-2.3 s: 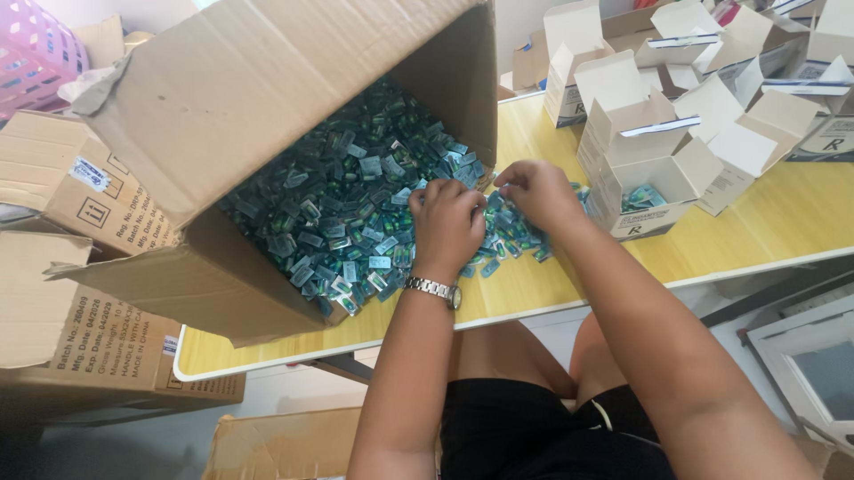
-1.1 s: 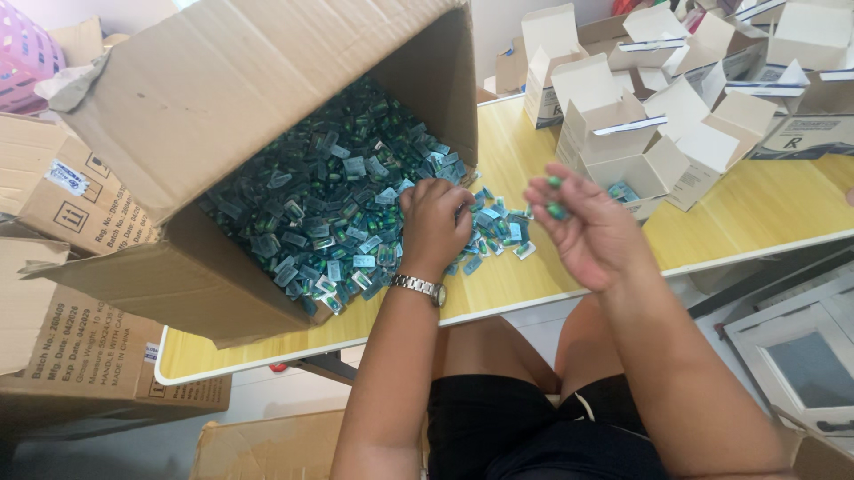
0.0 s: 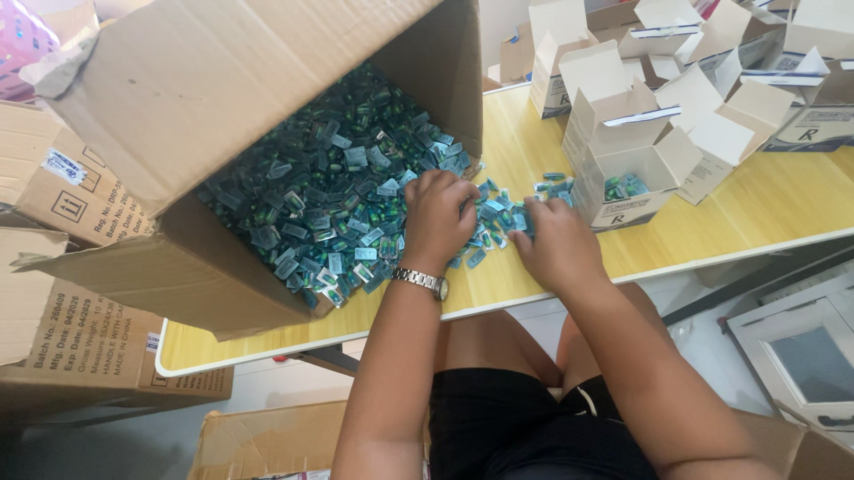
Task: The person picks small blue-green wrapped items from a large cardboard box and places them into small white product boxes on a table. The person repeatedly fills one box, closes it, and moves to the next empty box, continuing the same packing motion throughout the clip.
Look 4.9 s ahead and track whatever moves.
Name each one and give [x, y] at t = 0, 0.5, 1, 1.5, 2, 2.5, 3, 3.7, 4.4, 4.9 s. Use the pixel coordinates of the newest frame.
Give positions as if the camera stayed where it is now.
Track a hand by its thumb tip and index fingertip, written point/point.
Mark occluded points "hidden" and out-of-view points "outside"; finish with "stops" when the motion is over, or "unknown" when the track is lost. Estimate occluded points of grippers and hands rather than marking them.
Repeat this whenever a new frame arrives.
blue-green capsule packet: [519, 221] [516, 214] [536, 195] hidden hidden hidden hidden hidden hidden hidden
blue-green capsule packet: hidden hidden hidden hidden [521, 234] [586, 183] hidden hidden hidden hidden
right hand: [512, 233]/[525, 202] [511, 220]/[510, 203] [526, 203]/[532, 183] [576, 188]/[576, 173] [513, 242]/[519, 231] [579, 189]/[587, 180] [563, 192]/[548, 181] [514, 214]/[508, 206] [637, 149]/[647, 134] [542, 201]/[540, 181]

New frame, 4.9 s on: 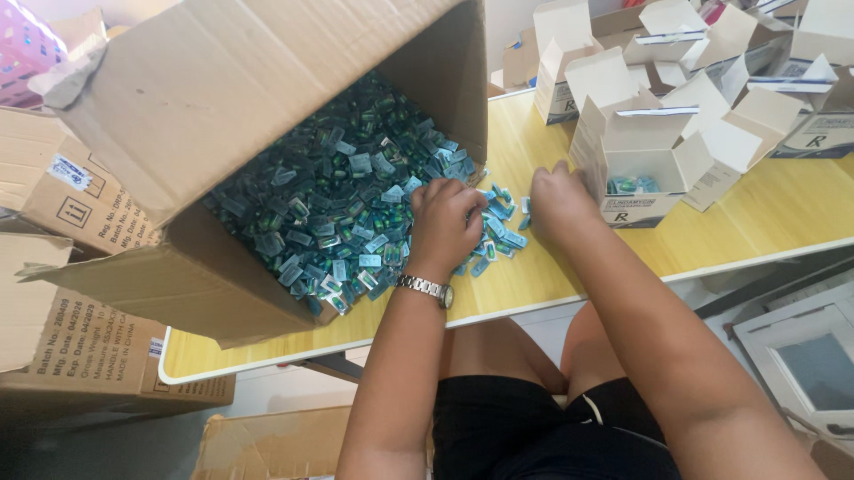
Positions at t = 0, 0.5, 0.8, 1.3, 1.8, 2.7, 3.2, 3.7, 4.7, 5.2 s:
small white Rx product box: [636, 184] [636, 184] [636, 184] [636, 184] [636, 184] [636, 184] [636, 184] [636, 184] [547, 171] [531, 156]
left hand: [478, 212]/[483, 208] [479, 214]/[484, 210] [479, 215]/[484, 212] [479, 215]/[483, 212] [480, 217]/[485, 214] [475, 206]/[480, 200] [565, 243]/[570, 210] [569, 177]/[576, 168] [493, 224]/[479, 182] [470, 194]/[478, 191]
right hand: [547, 204]/[545, 185] [536, 208]/[528, 202] [537, 197]/[534, 191] [537, 207]/[539, 204] [546, 212]/[541, 204] [652, 161]/[658, 140] [691, 175]/[704, 176] [665, 188]/[684, 189] [567, 176]/[595, 142] [548, 120]/[571, 118]

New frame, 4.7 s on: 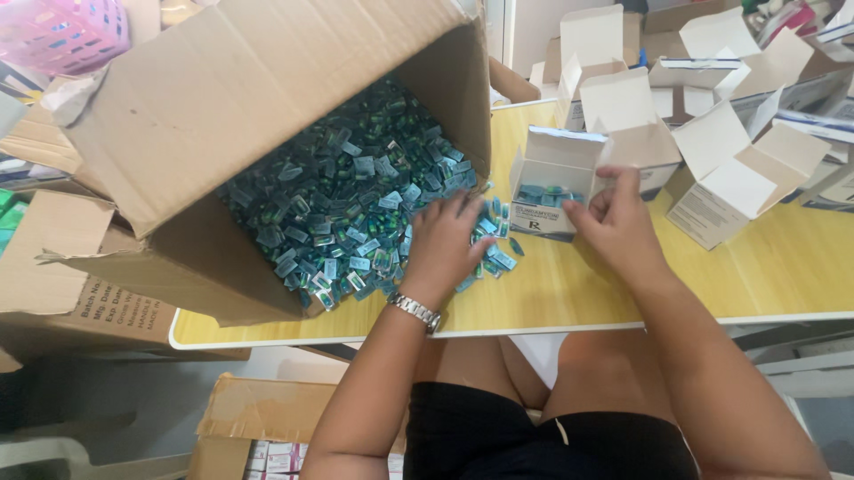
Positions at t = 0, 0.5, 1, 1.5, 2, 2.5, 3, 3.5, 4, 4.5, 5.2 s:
small white Rx product box: [551, 195] [534, 180] [528, 167] [537, 178] [537, 178] [537, 178] [537, 178] [537, 178] [532, 169] stops
blue-green capsule packet: hidden hidden hidden [471, 198] [463, 175] [542, 173] hidden hidden hidden hidden hidden
left hand: [487, 241]/[479, 199] [471, 208]/[480, 205] [478, 204]/[480, 198] [478, 200]/[479, 191] [452, 180]/[460, 171] [536, 177]/[537, 168] [545, 145]/[549, 142] [494, 152]/[495, 138] [514, 199]/[499, 148] [502, 173]/[483, 182] [494, 171]/[484, 168]
right hand: [568, 205]/[603, 174] [552, 149]/[576, 150] [498, 162]/[522, 169] [590, 233]/[598, 221] [579, 232]/[585, 233] [571, 257]/[576, 252] [566, 260]/[570, 257] [506, 238]/[504, 234] [502, 242]/[488, 234] [506, 216]/[500, 206] [496, 242]/[487, 223]

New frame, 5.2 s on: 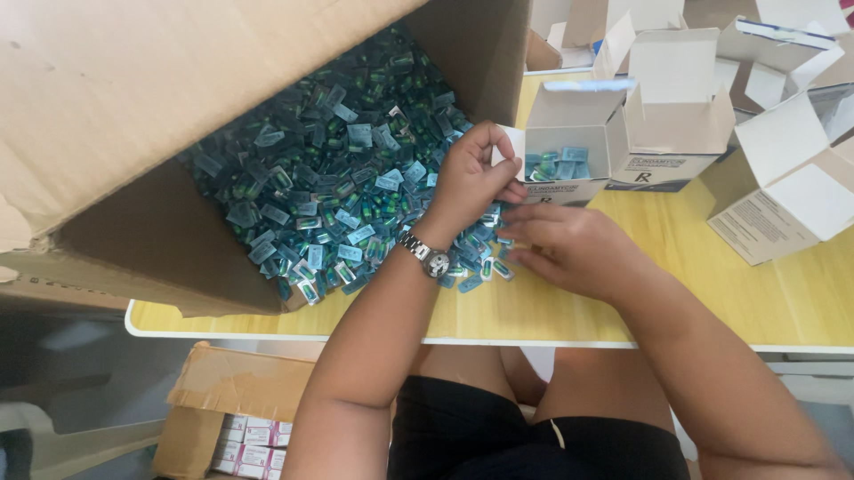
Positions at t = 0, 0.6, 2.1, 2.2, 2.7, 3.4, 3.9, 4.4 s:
blue-green capsule packet: hidden [508, 247] [516, 262] [516, 260] [572, 161] hidden hidden hidden
blue-green capsule packet: hidden hidden hidden hidden hidden [486, 243] [512, 224] [526, 210]
left hand: [519, 161]/[508, 156] [518, 161]/[513, 153] [520, 161]/[519, 155] [521, 160]/[519, 155] [523, 164]/[522, 157] [505, 139]/[495, 121] [503, 140]/[497, 130] [504, 143]/[499, 132]
right hand: [517, 253]/[508, 229] [512, 262]/[510, 249] [513, 277]/[508, 261] [513, 273]/[507, 262] [578, 174]/[584, 161] [500, 254]/[490, 237] [519, 228]/[514, 219] [541, 207]/[536, 199]

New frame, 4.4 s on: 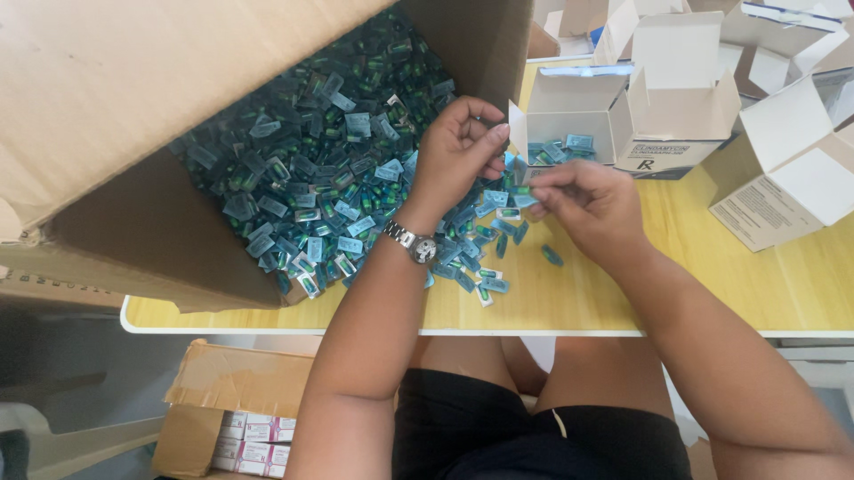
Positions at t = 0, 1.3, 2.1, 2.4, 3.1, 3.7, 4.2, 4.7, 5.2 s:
blue-green capsule packet: hidden [518, 233] [523, 225] [523, 230] [522, 240] [587, 140] hidden hidden hidden
right hand: [541, 194]/[536, 186] [530, 210]/[525, 201] [526, 222]/[519, 216] [531, 238]/[530, 230] [521, 247]/[522, 232] [584, 143]/[589, 144] [519, 248]/[513, 223] [496, 250]/[492, 238] [504, 246]/[503, 234]

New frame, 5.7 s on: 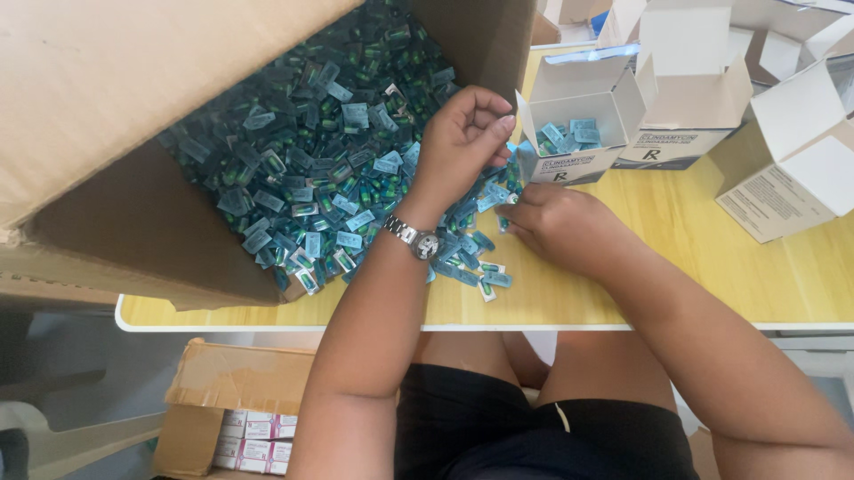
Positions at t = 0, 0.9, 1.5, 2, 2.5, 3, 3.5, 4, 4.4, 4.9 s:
bunch of blue-green capsule packets: [504, 223] [487, 221] hidden hidden hidden hidden hidden hidden hidden hidden
right hand: [511, 232]/[504, 212] [495, 233]/[488, 220] [583, 124]/[580, 122] [491, 219]/[493, 210] [519, 182]/[531, 178] [599, 124]/[605, 131] [502, 216]/[494, 193] [506, 226]/[494, 218] [509, 205]/[506, 199] [513, 232]/[496, 208]

